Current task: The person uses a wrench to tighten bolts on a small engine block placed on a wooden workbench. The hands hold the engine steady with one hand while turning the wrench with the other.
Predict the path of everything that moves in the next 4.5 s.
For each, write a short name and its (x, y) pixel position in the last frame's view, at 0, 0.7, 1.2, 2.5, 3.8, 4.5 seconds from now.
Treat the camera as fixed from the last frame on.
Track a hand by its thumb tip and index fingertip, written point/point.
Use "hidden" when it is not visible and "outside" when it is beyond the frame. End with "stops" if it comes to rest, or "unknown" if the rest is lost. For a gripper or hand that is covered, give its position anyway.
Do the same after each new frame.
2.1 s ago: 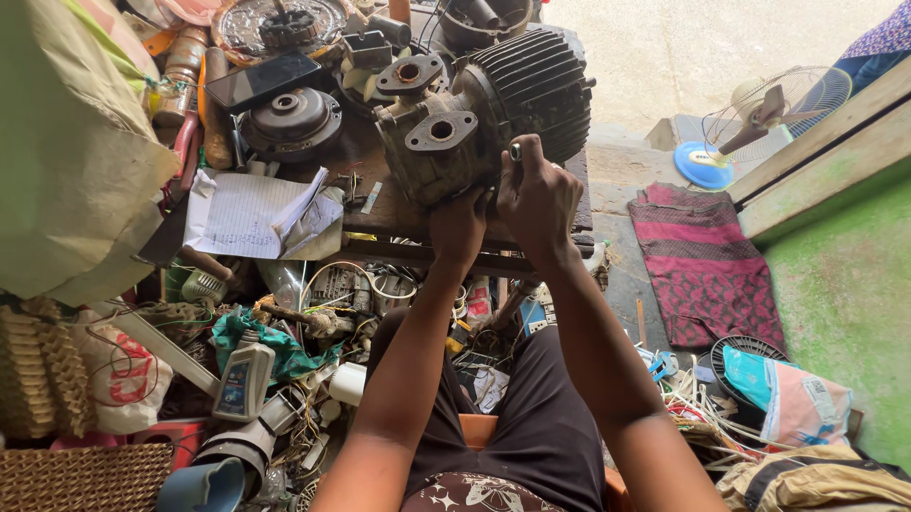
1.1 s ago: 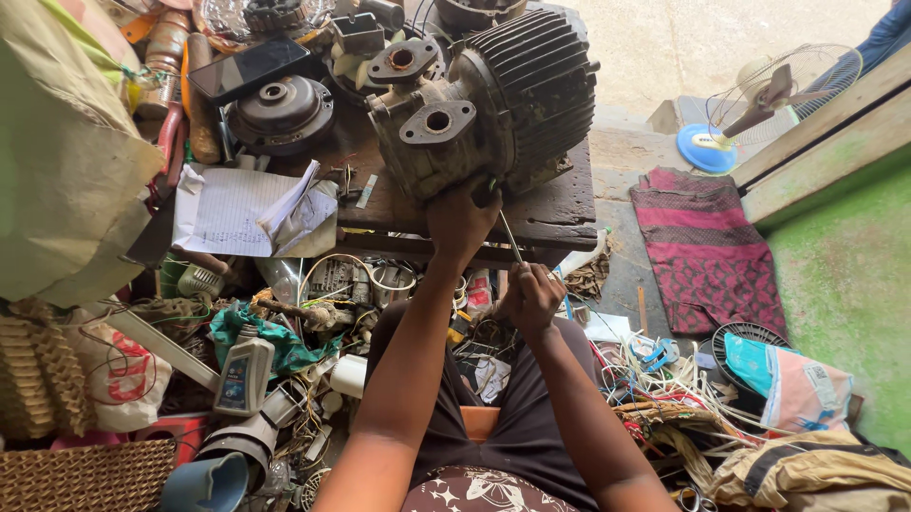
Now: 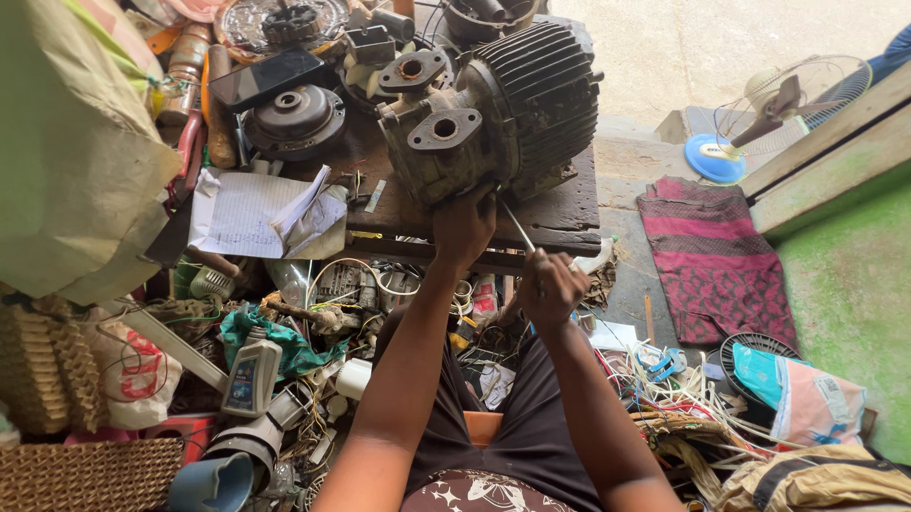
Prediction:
silver metal wrench: (521, 232) (516, 221) (494, 121) (519, 208) (514, 245) (517, 198)
right hand: (530, 250)/(529, 268) (517, 215)/(522, 218) (493, 128)/(500, 119) (518, 198)/(521, 199) (519, 272)/(521, 279) (515, 187)/(517, 194)

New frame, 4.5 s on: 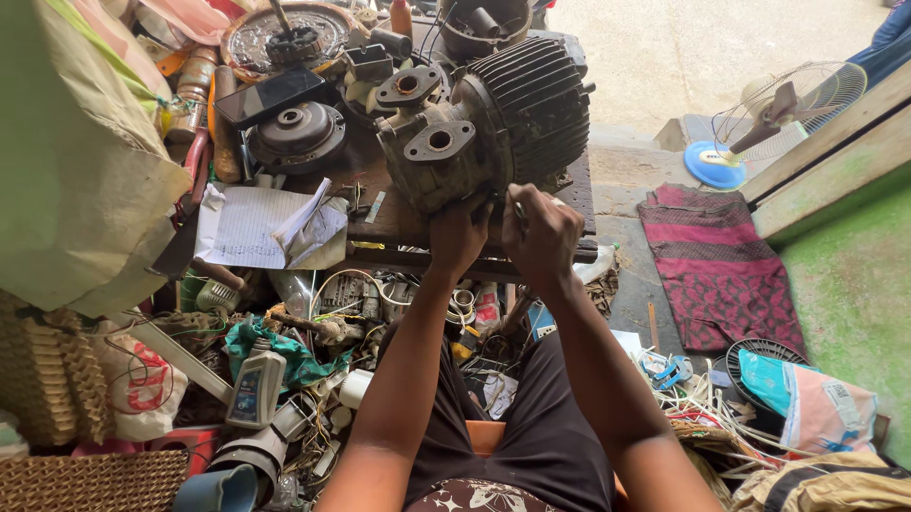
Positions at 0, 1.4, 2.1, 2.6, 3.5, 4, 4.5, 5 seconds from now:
silver metal wrench: (514, 206) (521, 232) (515, 237) (530, 190) (502, 246) (509, 220) (510, 250) (510, 196)
right hand: (511, 196)/(514, 203) (527, 228)/(528, 242) (521, 248)/(525, 249) (522, 182)/(524, 190) (505, 260)/(506, 264) (506, 208)/(508, 220) (515, 270)/(515, 283) (505, 193)/(509, 194)

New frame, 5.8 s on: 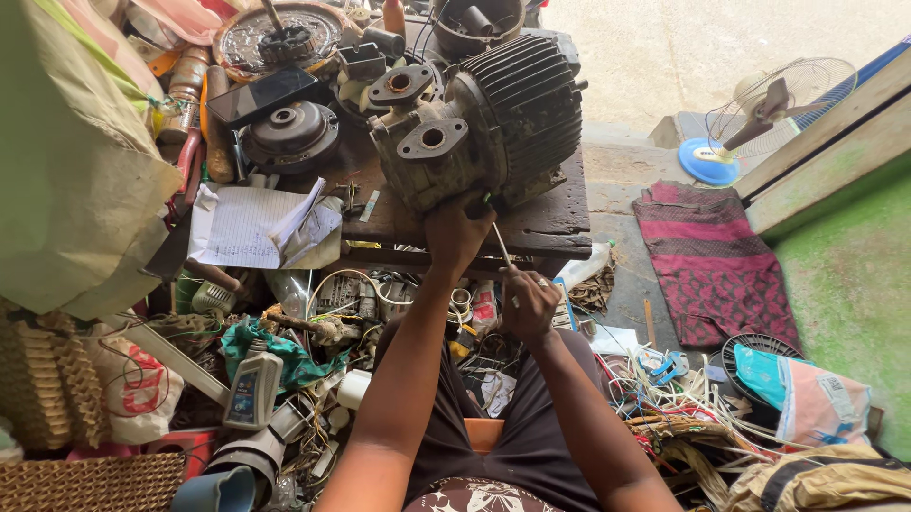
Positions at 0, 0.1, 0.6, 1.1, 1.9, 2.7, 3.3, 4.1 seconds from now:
silver metal wrench: (504, 249) (493, 246) (505, 169) (487, 152) (510, 250) (495, 164) (488, 184) (498, 249)
right hand: (509, 277)/(508, 274) (501, 279)/(499, 269) (498, 163)/(503, 170) (482, 155)/(490, 151) (521, 270)/(523, 276) (492, 162)/(498, 162) (489, 184)/(493, 189) (503, 275)/(505, 283)

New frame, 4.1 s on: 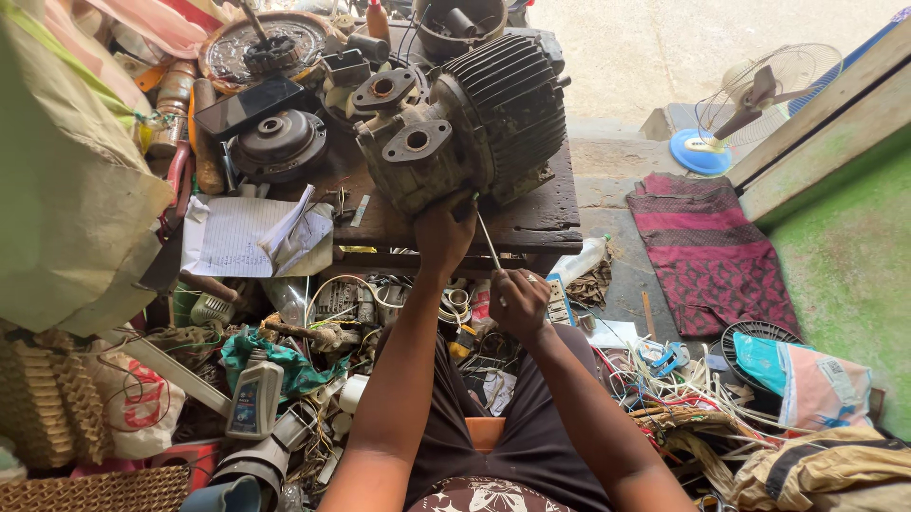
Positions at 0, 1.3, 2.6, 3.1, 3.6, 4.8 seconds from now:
left hand: (477, 203)/(471, 191) (476, 198)/(471, 191) (483, 210)/(476, 198) (466, 200)/(467, 201) (472, 198)/(469, 197) (468, 200)/(470, 212)
right hand: (497, 273)/(500, 281) (497, 268)/(498, 274) (507, 269)/(510, 280) (491, 222)/(497, 224) (500, 271)/(502, 263) (508, 270)/(510, 273)

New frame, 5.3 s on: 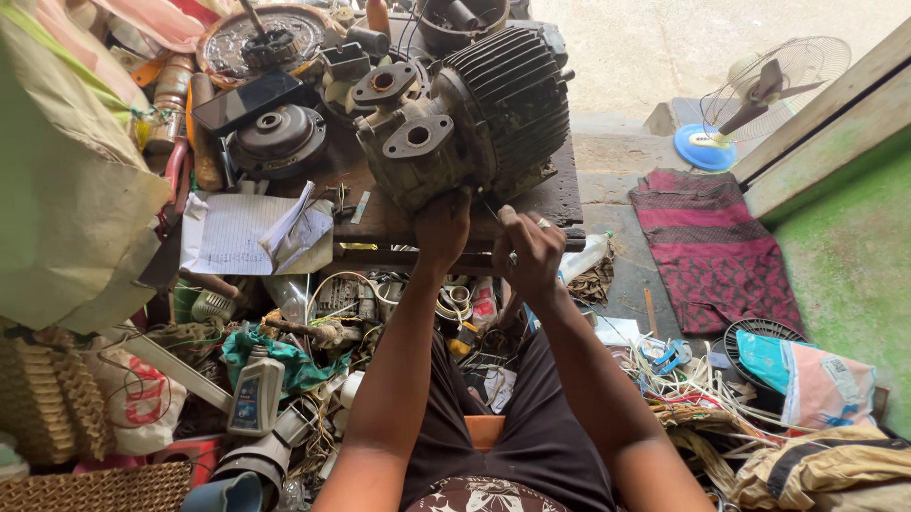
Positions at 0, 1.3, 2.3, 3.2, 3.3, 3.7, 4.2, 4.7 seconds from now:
silver metal wrench: (500, 223) (510, 195) (495, 170) (488, 212) (480, 222) (482, 219) (488, 208) (501, 238)
left hand: (467, 191)/(468, 201) (467, 191)/(469, 203) (481, 196)/(476, 192) stops
right hand: (510, 228)/(505, 217) (497, 186)/(506, 190) (485, 165)/(494, 171) (512, 221)/(527, 226) (495, 229)/(517, 206) (479, 228)/(484, 224) (493, 215)/(495, 208) (509, 272)/(514, 265)

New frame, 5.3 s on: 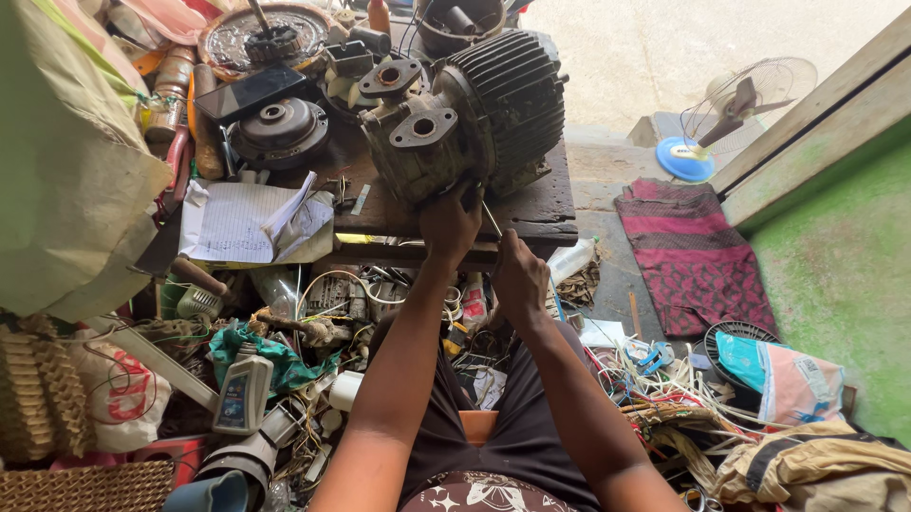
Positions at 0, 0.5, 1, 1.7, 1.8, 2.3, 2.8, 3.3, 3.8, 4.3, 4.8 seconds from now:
silver metal wrench: (495, 225) (479, 193) (493, 219) (494, 220) (494, 220) (494, 221) (491, 207) (492, 212) (493, 216) (493, 219) hidden
left hand: (481, 191)/(472, 182) (480, 199)/(474, 182) (477, 202)/(462, 201) (474, 198)/(472, 188) (471, 204)/(472, 190) (474, 201)/(474, 185) (473, 200)/(473, 184) (470, 203)/(471, 193) (474, 205)/(478, 182) (470, 200)/(472, 186) (467, 200)/(470, 187)
right hand: (501, 242)/(504, 244) (498, 204)/(500, 210) (507, 253)/(504, 234) (488, 198)/(491, 199) (486, 195)/(490, 200) (505, 252)/(502, 230) (510, 235)/(506, 228) (482, 192)/(484, 187) (505, 248)/(504, 233) (505, 246)/(501, 226) (490, 199)/(492, 194)

